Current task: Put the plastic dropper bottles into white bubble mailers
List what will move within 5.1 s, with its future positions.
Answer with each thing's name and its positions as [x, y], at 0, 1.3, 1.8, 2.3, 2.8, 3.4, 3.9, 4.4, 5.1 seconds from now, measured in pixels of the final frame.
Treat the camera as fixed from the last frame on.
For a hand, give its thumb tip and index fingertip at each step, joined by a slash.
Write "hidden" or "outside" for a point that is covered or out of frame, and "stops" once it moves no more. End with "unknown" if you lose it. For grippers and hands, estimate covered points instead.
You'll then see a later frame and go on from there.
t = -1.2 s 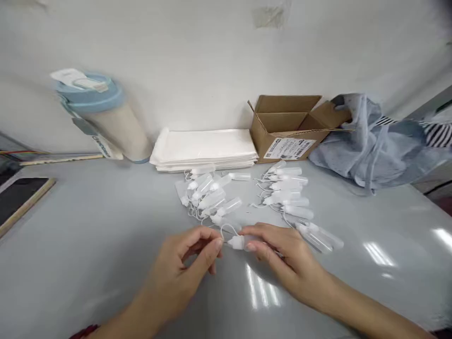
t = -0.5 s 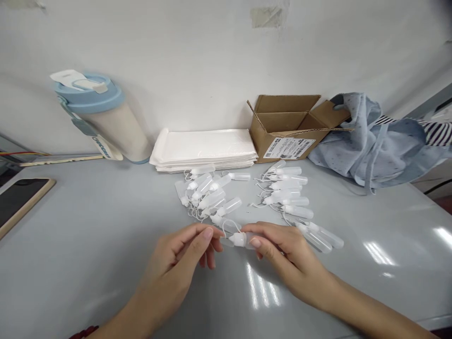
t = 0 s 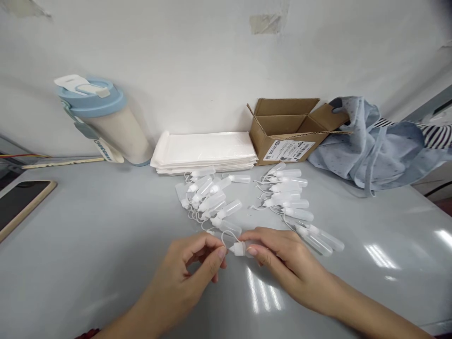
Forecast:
translucent dropper bottle with white cap: [246, 250] [224, 242] stops
translucent dropper bottle with white cap: hidden [263, 251] [261, 261] [257, 265] [261, 261] [261, 258] [255, 260] [255, 254] [253, 262]
left hand: [226, 247]/[225, 269] [216, 228]/[224, 232] [224, 240]/[224, 256] [227, 246]/[230, 266] [227, 245]/[226, 264] [230, 253]/[229, 271] [229, 253]/[230, 273] [224, 248]/[226, 262] [229, 254]/[223, 281]
right hand: [248, 244]/[234, 246] [269, 259]/[259, 261] [265, 269]/[252, 267] [257, 270]/[248, 268] [259, 266]/[250, 263] [257, 264]/[247, 260] [249, 266]/[237, 259] [247, 263]/[237, 252] [246, 270]/[234, 260]

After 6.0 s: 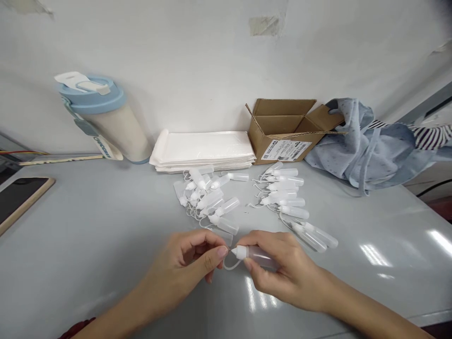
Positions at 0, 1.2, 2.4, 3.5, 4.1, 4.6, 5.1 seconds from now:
translucent dropper bottle with white cap: [253, 254] [219, 214] stops
translucent dropper bottle with white cap: hidden [277, 201] [252, 222] [244, 235] [245, 236] [244, 242] [246, 234]
left hand: [228, 247]/[226, 266] [199, 205]/[201, 211] [212, 226]/[214, 222] [216, 240]/[225, 244] [218, 242]/[224, 250] [220, 249]/[223, 261] [213, 245]/[223, 250]
right hand: [245, 260]/[234, 251] [278, 207]/[278, 207] [262, 227]/[244, 216] [262, 238]/[240, 232] [266, 239]/[241, 236] [255, 247]/[238, 244] [251, 243]/[246, 226]

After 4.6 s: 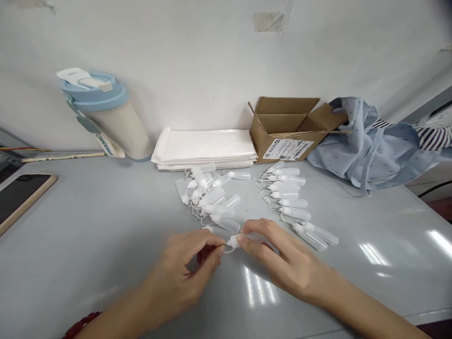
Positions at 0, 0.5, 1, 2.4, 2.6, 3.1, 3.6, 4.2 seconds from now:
translucent dropper bottle with white cap: [246, 240] [248, 232] [251, 236] [225, 201] stops
translucent dropper bottle with white cap: [294, 203] [294, 203] [294, 203] [294, 203] [294, 203] [292, 203] [296, 206] [266, 223]
left hand: [222, 247]/[225, 258] [216, 243]/[225, 248] [214, 242]/[221, 254] [196, 206]/[200, 203] [196, 207]/[200, 199] [203, 218]/[210, 212] [204, 217]/[211, 216] [214, 229]/[221, 221]
right hand: [257, 245]/[240, 243] [253, 242]/[249, 225] [256, 241]/[246, 231] [277, 202]/[272, 204] [285, 200]/[284, 204] [294, 199]/[285, 197] [300, 206]/[287, 205] [263, 228]/[257, 225]

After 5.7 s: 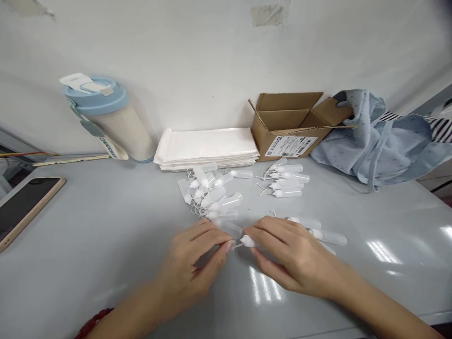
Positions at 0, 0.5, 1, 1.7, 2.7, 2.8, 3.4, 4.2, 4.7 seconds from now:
translucent dropper bottle with white cap: [254, 242] [255, 240] [255, 241] [254, 242] [251, 243] [251, 243] [251, 242] [250, 232] [250, 240]
left hand: [228, 243]/[236, 251] [229, 242]/[235, 256] [228, 241]/[235, 256] [228, 242]/[235, 256] [224, 246]/[234, 255] [225, 244]/[236, 253] [226, 248]/[234, 244] [218, 236]/[228, 239] [220, 247]/[228, 258]
right hand: [257, 245]/[246, 240] [257, 244]/[246, 238] [257, 245]/[247, 239] [257, 247]/[245, 240] [259, 244]/[245, 235] [260, 243]/[245, 235] [264, 239]/[243, 234] [258, 236]/[250, 225] [263, 236]/[246, 234]

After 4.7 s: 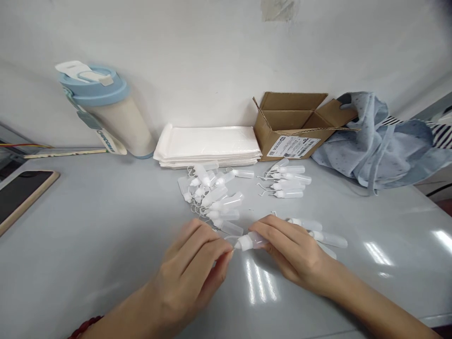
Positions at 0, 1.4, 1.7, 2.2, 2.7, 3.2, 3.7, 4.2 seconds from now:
translucent dropper bottle with white cap: [253, 241] [253, 243] [253, 241] [253, 242] [253, 243] [252, 244] [251, 243] [252, 225]
left hand: [222, 247]/[231, 259] [222, 248]/[236, 258] [224, 244]/[231, 252] [223, 242]/[227, 254] [224, 245]/[230, 257] [223, 242]/[232, 260] [224, 240]/[231, 252] [217, 234]/[225, 241]
right hand: [266, 237]/[249, 235] [279, 237]/[251, 233] [281, 234]/[255, 232] [279, 234]/[254, 232] [279, 236]/[253, 232] [275, 238]/[249, 233] [275, 237]/[249, 232] [273, 219]/[259, 211]

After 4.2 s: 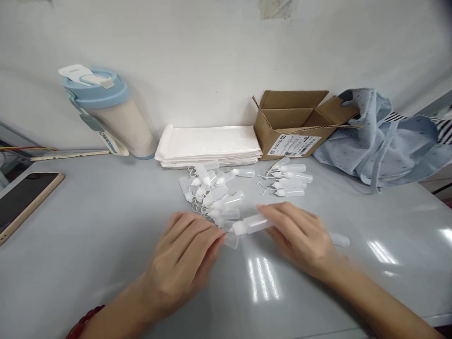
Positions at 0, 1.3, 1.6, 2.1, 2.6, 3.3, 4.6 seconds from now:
translucent dropper bottle with white cap: [252, 224] [227, 215] stops
translucent dropper bottle with white cap: hidden [279, 209] [265, 227] [255, 231] [254, 231] [254, 235] [252, 242]
left hand: [218, 234]/[226, 240] [208, 216]/[218, 208] [218, 226]/[225, 208] [218, 232]/[228, 231] [220, 228]/[228, 233] [224, 233]/[234, 237] [220, 246]/[222, 224]
right hand: [273, 218]/[260, 211] [280, 213]/[269, 203] [269, 234]/[254, 221] [259, 233]/[243, 226] [257, 235]/[243, 226] [260, 240]/[244, 230] [261, 250]/[242, 233]

